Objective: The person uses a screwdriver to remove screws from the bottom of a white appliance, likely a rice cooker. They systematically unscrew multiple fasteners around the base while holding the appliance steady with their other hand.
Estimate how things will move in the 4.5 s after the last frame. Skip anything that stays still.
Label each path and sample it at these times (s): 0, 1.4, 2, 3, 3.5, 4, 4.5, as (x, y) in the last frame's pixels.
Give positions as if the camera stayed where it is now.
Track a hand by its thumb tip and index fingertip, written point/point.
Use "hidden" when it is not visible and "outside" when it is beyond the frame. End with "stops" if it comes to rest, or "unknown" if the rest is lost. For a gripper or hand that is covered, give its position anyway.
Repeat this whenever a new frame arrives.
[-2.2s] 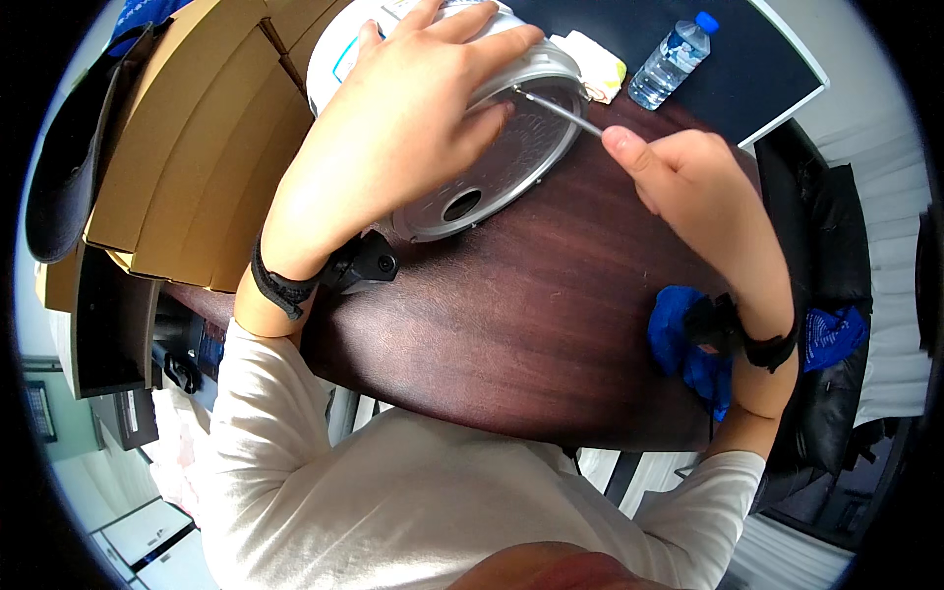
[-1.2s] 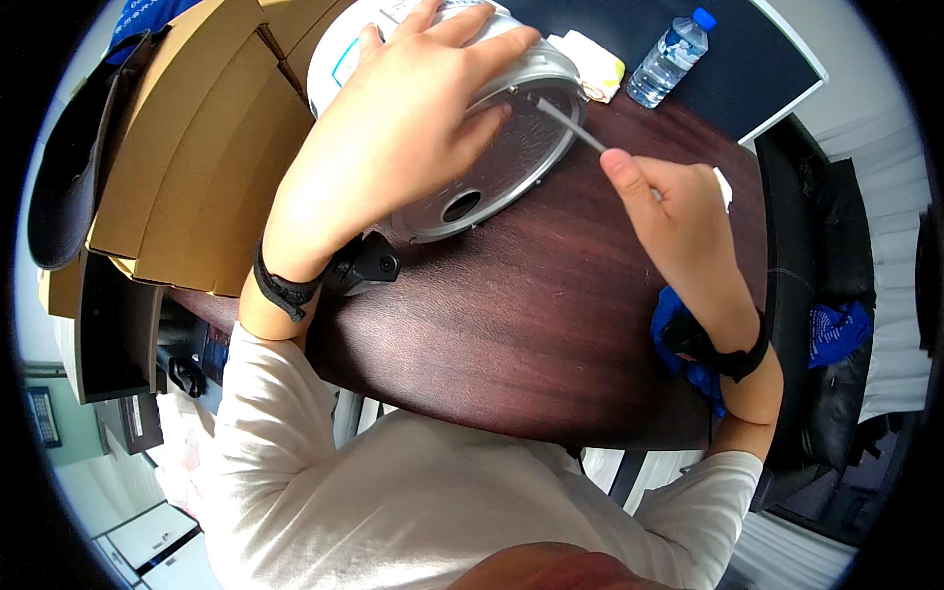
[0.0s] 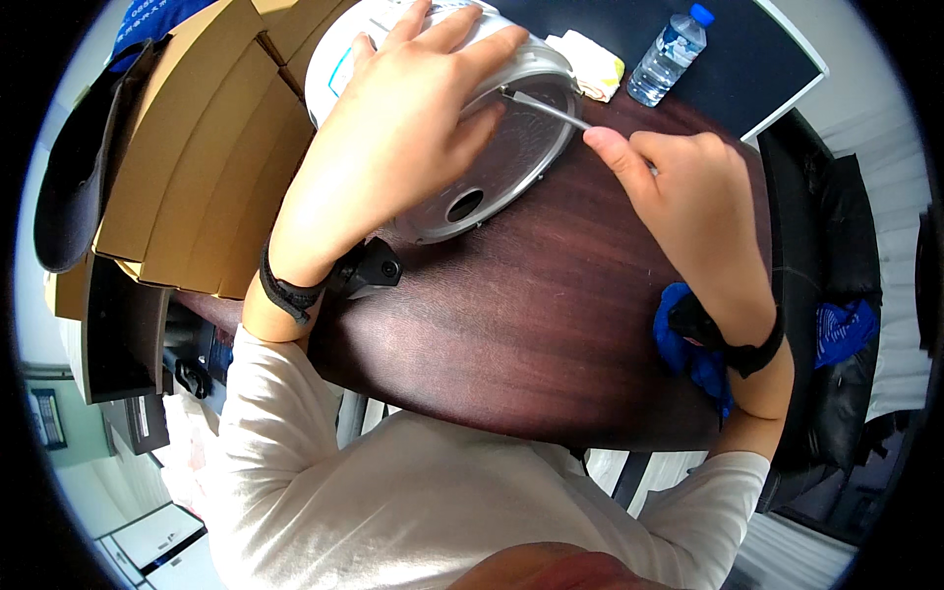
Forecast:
white rice cooker: (445, 109) (436, 108) (437, 100) (430, 93) stops
gray-handled screwdriver: (615, 143) (608, 145) (579, 193) (585, 141) (588, 146) (528, 210) (585, 147)
left hand: (482, 95)/(531, 31) (453, 107)/(523, 32) (457, 98)/(525, 23) (444, 102)/(508, 23) (452, 98)/(517, 21) (447, 90)/(519, 18) (437, 96)/(507, 21)
right hand: (590, 141)/(649, 177) (574, 138)/(635, 176) (554, 133)/(595, 226) (553, 131)/(604, 173) (558, 127)/(600, 186) (521, 134)/(536, 235) (553, 130)/(598, 182)

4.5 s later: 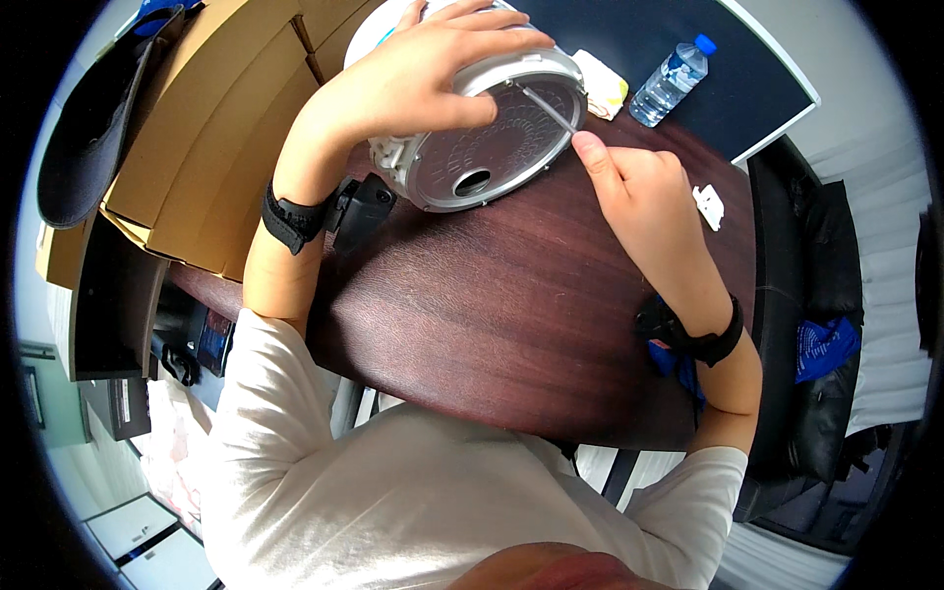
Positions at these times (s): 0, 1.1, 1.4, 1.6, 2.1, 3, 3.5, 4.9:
gray-handled screwdriver: (599, 156) (556, 204) (594, 166) (594, 155) (599, 153) (546, 201) (599, 159) (590, 155)
right hand: (574, 139)/(606, 189) (548, 144)/(559, 235) (573, 149)/(600, 198) (569, 138)/(599, 185) (572, 141)/(608, 185) (544, 142)/(552, 232) (576, 141)/(603, 190) (564, 139)/(600, 182)

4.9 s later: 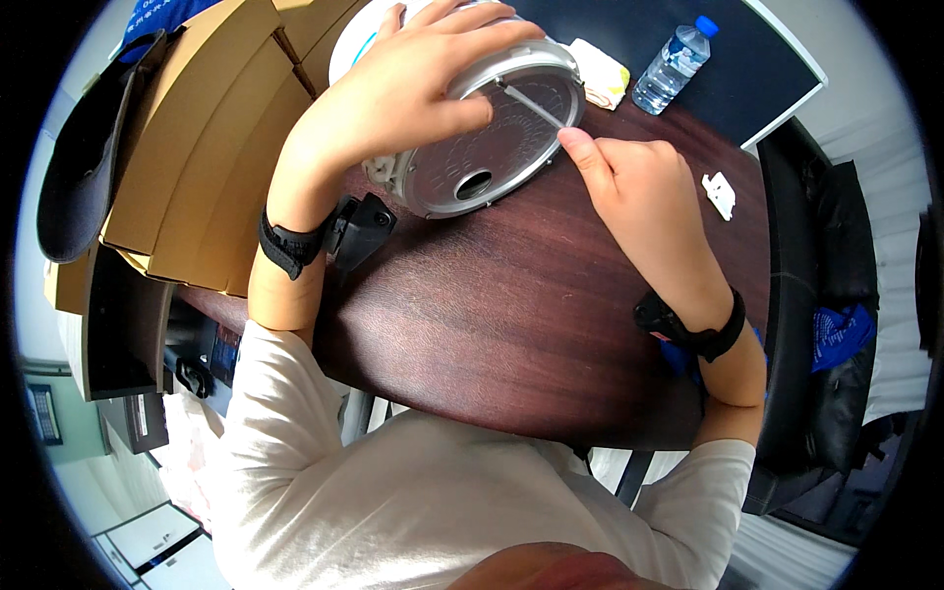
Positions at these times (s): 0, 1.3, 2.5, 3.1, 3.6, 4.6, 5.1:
gray-handled screwdriver: (588, 152) (605, 126) (561, 200) (589, 153) (565, 187) (586, 151) (568, 188)
right hand: (559, 136)/(602, 179) (569, 134)/(632, 136) (547, 139)/(572, 218) (562, 131)/(592, 174) (548, 134)/(582, 211) (556, 136)/(587, 175) (545, 131)/(582, 210)

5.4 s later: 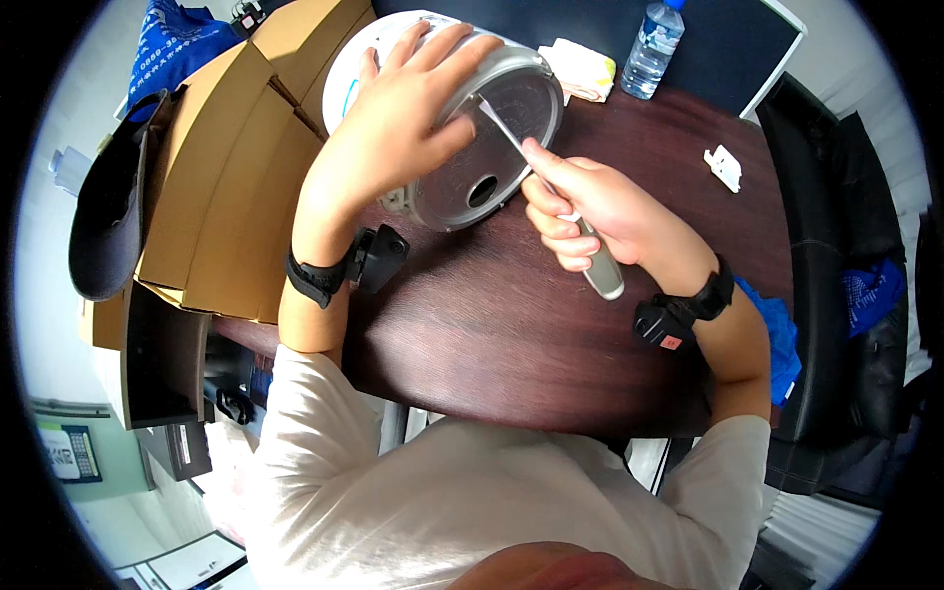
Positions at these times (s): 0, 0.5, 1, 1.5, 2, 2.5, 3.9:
gray-handled screwdriver: (555, 192) (569, 141) (571, 138) (570, 134) (548, 207) (570, 149) (566, 183)
right hand: (526, 139)/(571, 209) (539, 133)/(582, 161) (541, 136)/(590, 154) (536, 138)/(582, 162) (518, 149)/(563, 218) (536, 144)/(583, 172) (534, 149)/(573, 215)

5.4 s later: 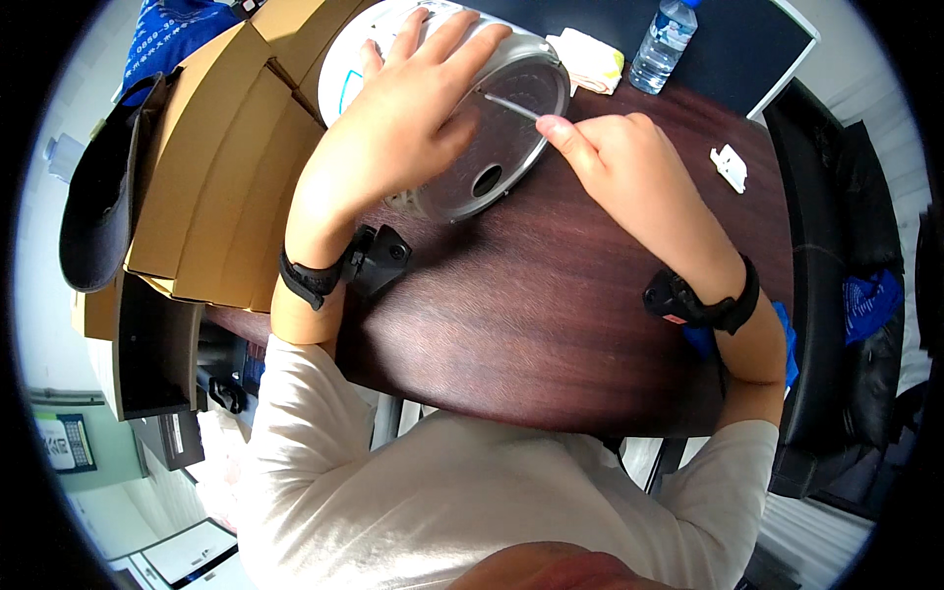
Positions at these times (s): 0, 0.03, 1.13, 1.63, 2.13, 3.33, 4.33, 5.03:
white rice cooker: (447, 100) (446, 100) (447, 100) (448, 101) (457, 102) (486, 124) hidden (491, 120)
gray-handled screwdriver: (572, 139) (573, 137) (574, 141) (551, 184) (687, 132) (786, 148) (786, 161) (779, 153)
left hand: (457, 104)/(511, 31) (457, 104)/(510, 30) (450, 109)/(501, 30) (453, 102)/(504, 29) (469, 99)/(487, 34) (459, 131)/(459, 64) unknown
right hand: (539, 126)/(584, 166) (537, 124)/(583, 169) (542, 131)/(582, 162) (520, 132)/(563, 208) (702, 59)/(703, 157) (840, 65)/(816, 138) (835, 61)/(819, 138) (830, 59)/(810, 138)

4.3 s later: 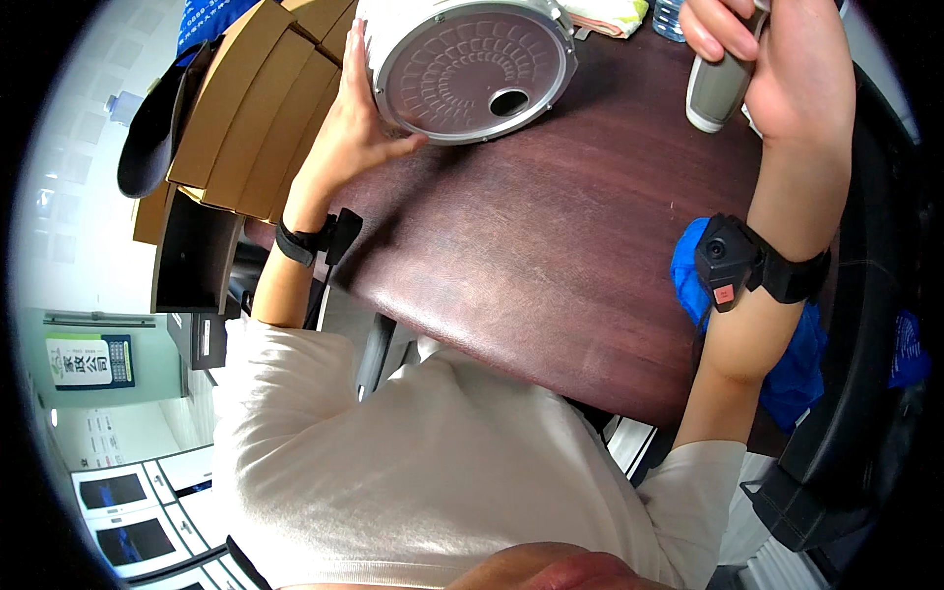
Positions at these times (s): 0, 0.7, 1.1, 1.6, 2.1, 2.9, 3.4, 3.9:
white rice cooker: hidden (462, 54) (459, 54) (456, 53) (453, 47) (446, 37) (438, 40) (432, 42)
gray-handled screwdriver: (740, 29) (727, 20) (721, 16) (721, 11) (710, 5) (570, 49) (565, 45) (589, 24)

